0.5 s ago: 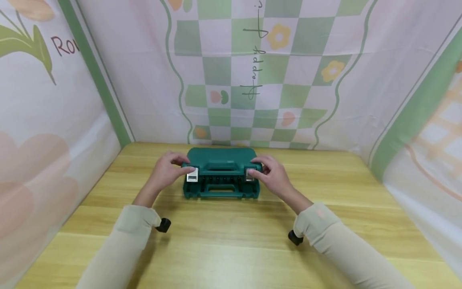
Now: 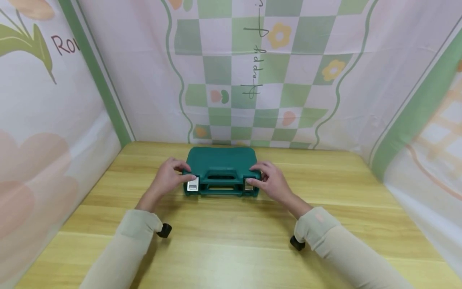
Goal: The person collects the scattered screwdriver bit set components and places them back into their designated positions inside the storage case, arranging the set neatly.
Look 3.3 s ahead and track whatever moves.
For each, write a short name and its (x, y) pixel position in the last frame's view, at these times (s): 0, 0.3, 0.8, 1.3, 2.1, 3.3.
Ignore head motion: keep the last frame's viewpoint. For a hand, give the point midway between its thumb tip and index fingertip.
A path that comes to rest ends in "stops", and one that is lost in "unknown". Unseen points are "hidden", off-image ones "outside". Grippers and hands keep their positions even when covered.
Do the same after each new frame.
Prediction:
left hand: (203, 174) (204, 179) (205, 183) (209, 182) stops
right hand: (258, 175) (257, 180) (257, 183) (253, 183) unknown

